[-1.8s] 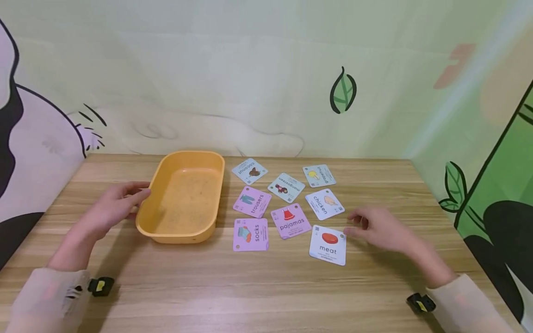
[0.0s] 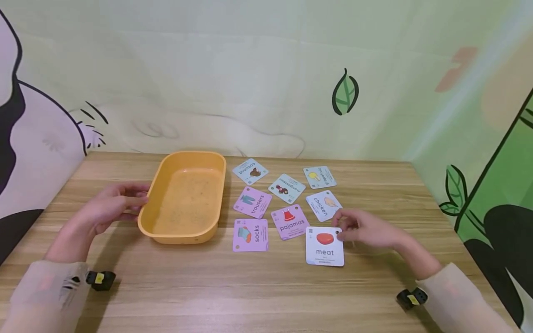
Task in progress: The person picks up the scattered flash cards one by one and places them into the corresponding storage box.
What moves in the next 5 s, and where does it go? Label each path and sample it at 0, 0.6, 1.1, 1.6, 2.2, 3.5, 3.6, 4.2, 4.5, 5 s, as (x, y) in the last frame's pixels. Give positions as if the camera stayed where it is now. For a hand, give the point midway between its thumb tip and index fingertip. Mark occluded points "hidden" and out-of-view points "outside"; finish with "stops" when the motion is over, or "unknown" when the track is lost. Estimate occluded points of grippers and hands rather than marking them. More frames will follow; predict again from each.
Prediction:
white meat flash card: (325, 246) (304, 225) (282, 212) (252, 210) (215, 200) (199, 221) stops
right hand: (327, 229) (310, 210) (291, 200) (265, 197) (232, 188) (212, 197) (213, 196) (224, 199) (241, 199) (268, 190)

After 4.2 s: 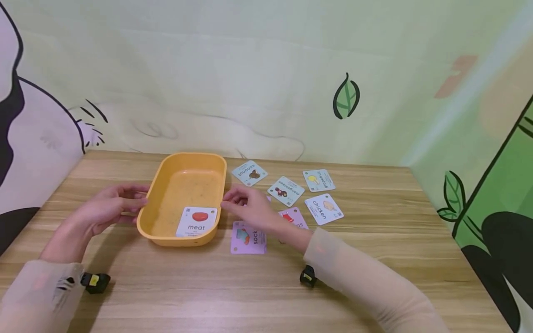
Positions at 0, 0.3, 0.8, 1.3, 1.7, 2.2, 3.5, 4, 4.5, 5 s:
right hand: (223, 200) (240, 201) (268, 192) (296, 195) (313, 199) (318, 201) (321, 205) (321, 202) (321, 198) (323, 196)

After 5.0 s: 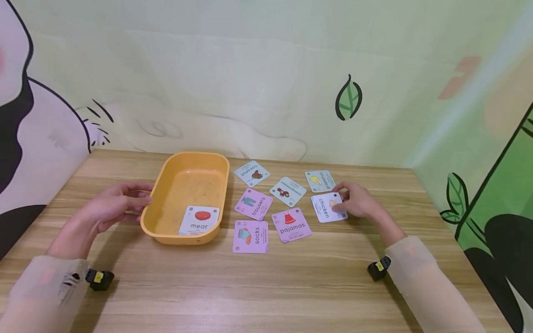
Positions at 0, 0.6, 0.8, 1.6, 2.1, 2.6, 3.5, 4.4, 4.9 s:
white chicken flash card: (329, 207) (327, 206) (328, 205) (305, 192) (278, 189) (251, 196) (218, 197) (207, 203) (206, 210)
right hand: (325, 196) (327, 193) (328, 192) (311, 181) (287, 179) (262, 183) (233, 185) (218, 189) (215, 194)

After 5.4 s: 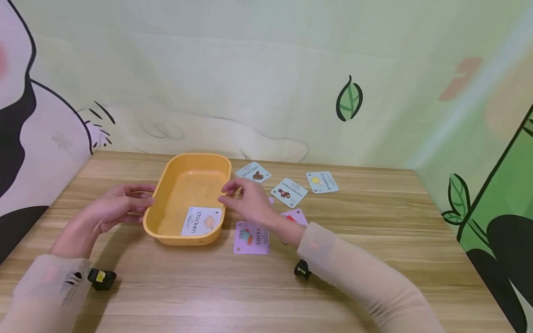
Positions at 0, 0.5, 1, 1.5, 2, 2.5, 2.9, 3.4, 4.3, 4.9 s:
right hand: (222, 193) (253, 189) (273, 189) (289, 188) (301, 186) (313, 179) (316, 176) (318, 178) (319, 183) (322, 182)

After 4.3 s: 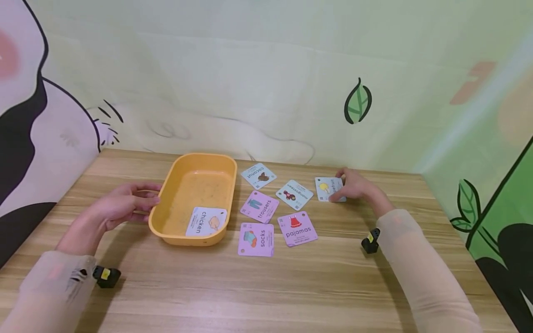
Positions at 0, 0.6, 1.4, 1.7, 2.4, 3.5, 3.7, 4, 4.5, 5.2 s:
light blue grapefruit flash card: (331, 190) (331, 191) (330, 193) (330, 193) (323, 188) (286, 194) (276, 195) (260, 197) (241, 199) (222, 206)
right hand: (325, 186) (328, 185) (333, 184) (333, 183) (327, 179) (294, 184) (285, 183) (271, 183) (253, 184) (234, 189)

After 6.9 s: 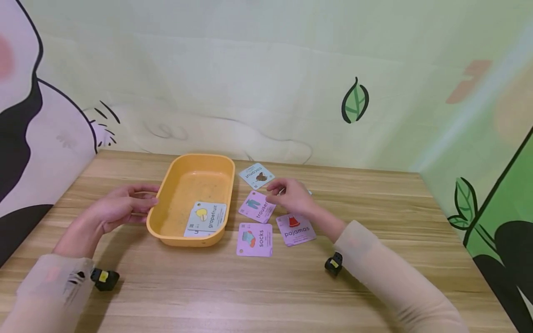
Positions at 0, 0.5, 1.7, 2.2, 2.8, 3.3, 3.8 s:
right hand: (264, 193) (284, 190) (296, 197) (295, 194) (299, 187) (301, 185) (300, 180)

